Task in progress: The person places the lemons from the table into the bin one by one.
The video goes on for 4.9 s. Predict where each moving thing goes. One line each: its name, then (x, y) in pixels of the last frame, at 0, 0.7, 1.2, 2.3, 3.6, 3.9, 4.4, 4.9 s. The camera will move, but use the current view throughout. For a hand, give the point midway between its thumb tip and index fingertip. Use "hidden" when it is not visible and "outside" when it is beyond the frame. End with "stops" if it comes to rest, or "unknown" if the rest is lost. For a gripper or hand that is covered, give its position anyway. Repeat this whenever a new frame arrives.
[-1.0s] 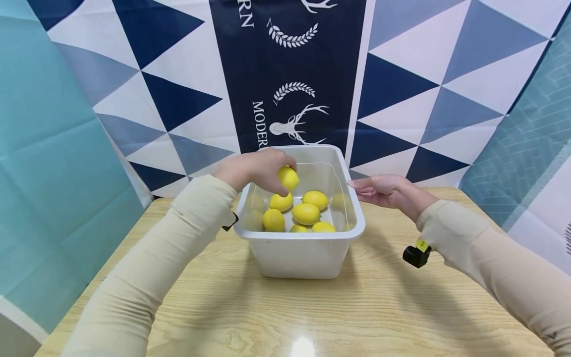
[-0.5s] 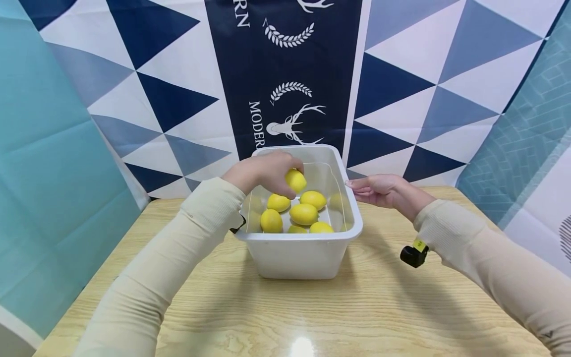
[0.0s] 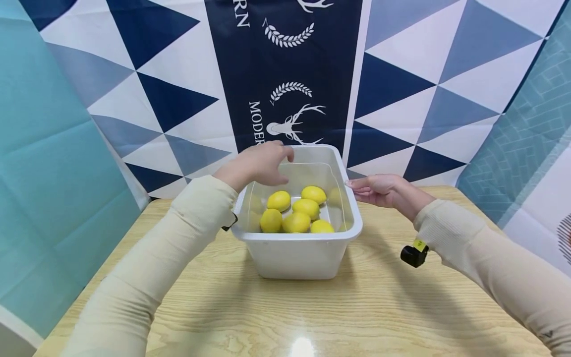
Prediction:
yellow lemon: hidden (197, 213) (197, 213) (202, 207) (208, 221) (209, 224) (209, 229) (203, 241)
left hand: (297, 171) (227, 172) (217, 186) (210, 207) (218, 219) (219, 223) (222, 229) (220, 242)

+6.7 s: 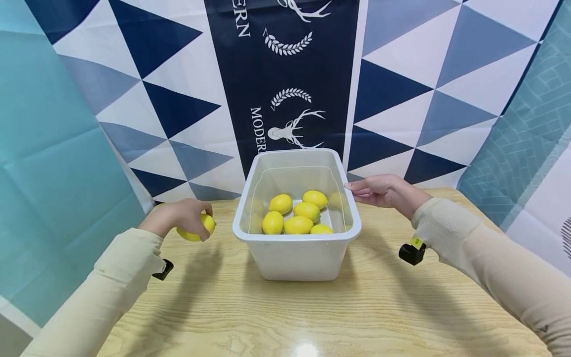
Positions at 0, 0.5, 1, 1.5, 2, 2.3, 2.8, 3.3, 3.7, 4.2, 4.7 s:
yellow lemon: (196, 227) (196, 222) (200, 220) (204, 217) (213, 215) (217, 212) (230, 205) (253, 193) (273, 182) (288, 176) (294, 206)
left hand: (218, 228) (218, 224) (220, 224) (223, 222) (229, 220) (233, 218) (245, 211) (268, 199) (286, 188) (302, 176) (286, 163)

